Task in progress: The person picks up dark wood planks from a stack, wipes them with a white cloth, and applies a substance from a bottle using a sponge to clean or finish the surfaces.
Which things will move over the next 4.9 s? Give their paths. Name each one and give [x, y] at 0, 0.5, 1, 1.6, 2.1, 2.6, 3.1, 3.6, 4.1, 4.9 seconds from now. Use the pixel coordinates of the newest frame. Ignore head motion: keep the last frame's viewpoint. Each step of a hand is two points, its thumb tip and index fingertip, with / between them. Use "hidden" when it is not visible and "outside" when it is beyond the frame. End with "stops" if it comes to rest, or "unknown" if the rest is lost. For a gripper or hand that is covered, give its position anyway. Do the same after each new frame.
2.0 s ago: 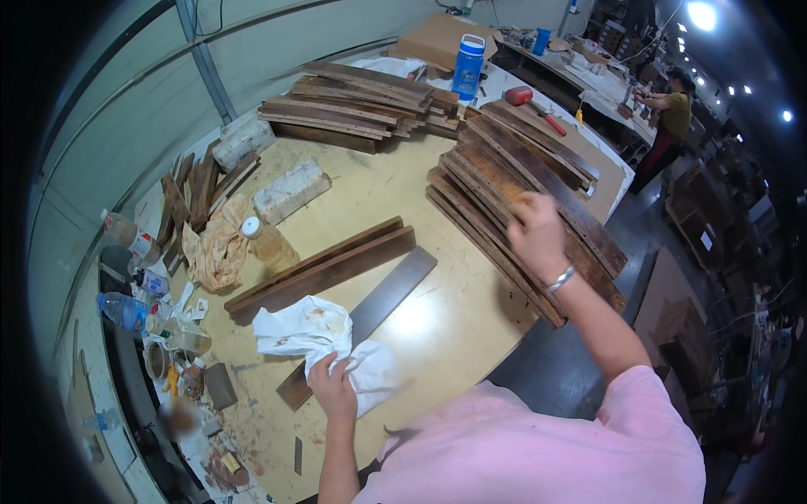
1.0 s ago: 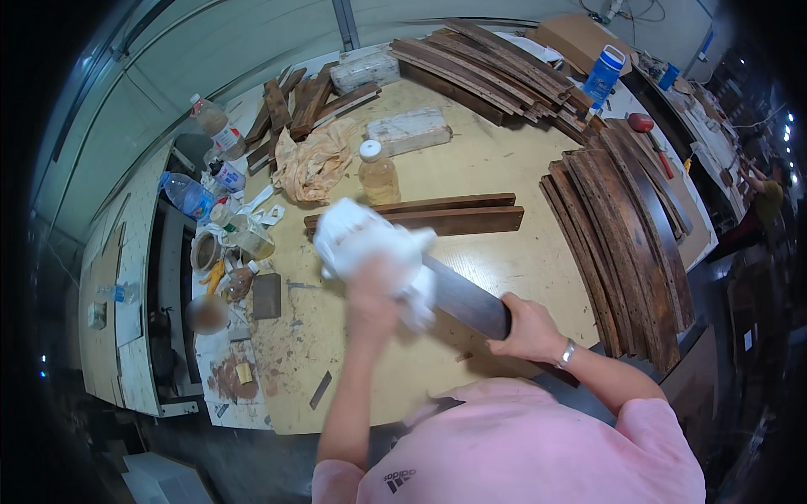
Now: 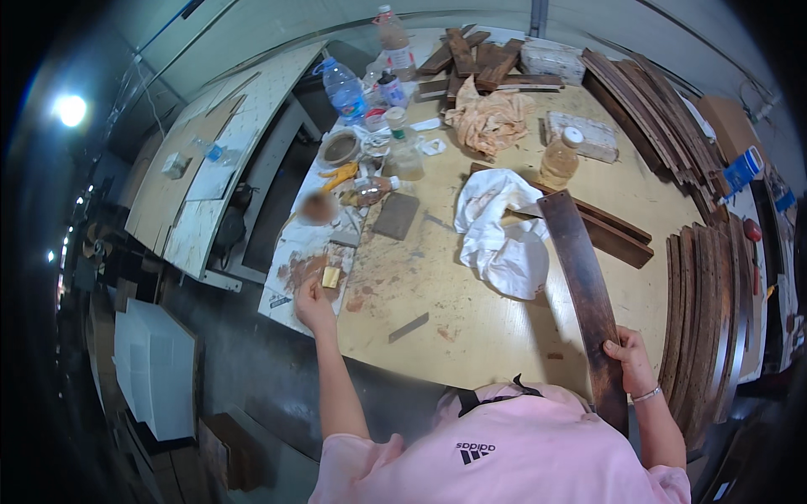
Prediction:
dark wood plank: [590, 296] [565, 301] [583, 311] [599, 304] [612, 290] [631, 316] [635, 314] [633, 310] [639, 308] [674, 255]
small yellow sponge: [330, 276] [335, 274] [544, 220] [591, 234] [599, 197] [557, 209] [530, 216] [528, 235] [532, 230] [634, 374]
left hand: [318, 284]/[316, 279] [332, 281]/[326, 273] [523, 237]/[524, 232] [560, 240]/[558, 240] [559, 217]/[558, 218] [454, 221]/[452, 218] [514, 214]/[514, 210] [507, 236]/[506, 231] [505, 235]/[505, 224] [598, 371]/[599, 371]
right hand: [602, 344]/[595, 335] [591, 354]/[590, 349] [597, 362]/[597, 356] [612, 345]/[608, 346] [623, 323]/[619, 333] [636, 352]/[632, 361] [639, 364]/[634, 366] [636, 356]/[636, 369] [641, 348]/[638, 361] [674, 268]/[666, 279]

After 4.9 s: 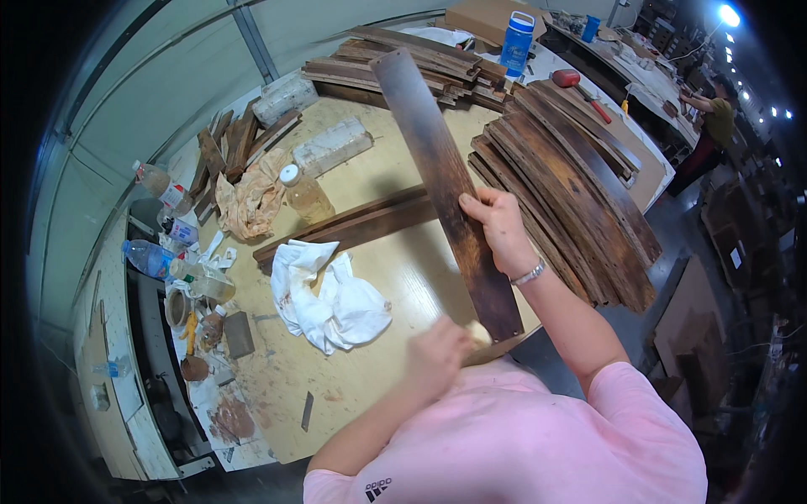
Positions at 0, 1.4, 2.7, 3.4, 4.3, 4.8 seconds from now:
dark wood plank: [451, 189] [403, 302] [455, 281] [463, 261] [384, 280] [398, 282]
white cloth: [327, 297] [327, 297] [365, 280] [370, 291] [378, 304] [378, 304]
small yellow sponge: [478, 334] [257, 247] [243, 421] stops
left hand: [463, 341]/[462, 341] [276, 246]/[272, 247] [403, 304]/[403, 285] [384, 297]/[374, 270] [369, 352]/[377, 353] [248, 475]/[257, 477]
right hand: [461, 199]/[463, 214] [429, 310]/[450, 338] [481, 283]/[489, 304] [489, 270]/[492, 294] [402, 273]/[385, 297] [424, 280]/[414, 303]

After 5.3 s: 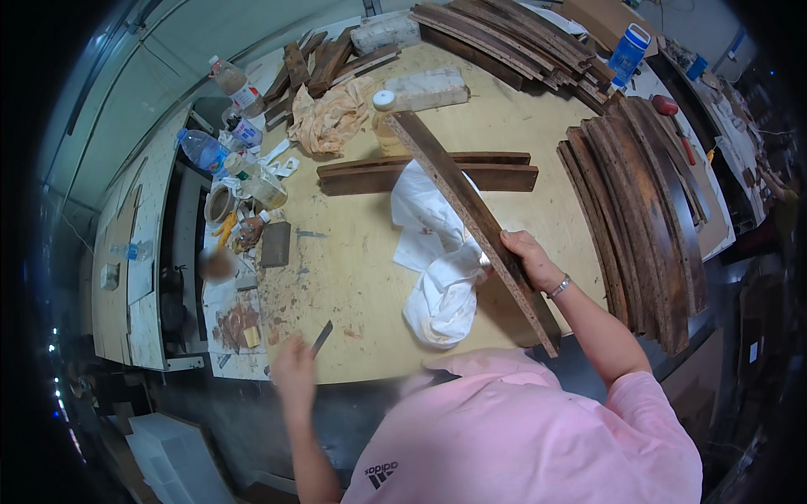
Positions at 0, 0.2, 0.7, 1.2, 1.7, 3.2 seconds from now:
dark wood plank: [477, 224] [493, 232] [542, 205] [536, 183] [514, 260] [666, 207]
white cloth: [438, 256] [440, 247] [511, 195] [491, 239] [406, 158] [491, 278]
left hand: [313, 354]/[303, 340] [437, 320]/[443, 282] [501, 223]/[517, 179] [489, 288]/[513, 259] [429, 169]/[424, 136] [505, 298]/[497, 251]
right hand: [501, 232]/[488, 257] [511, 237]/[501, 258] [566, 180]/[511, 182] [549, 171]/[516, 177] [532, 251]/[506, 278] [521, 290]/[507, 257]

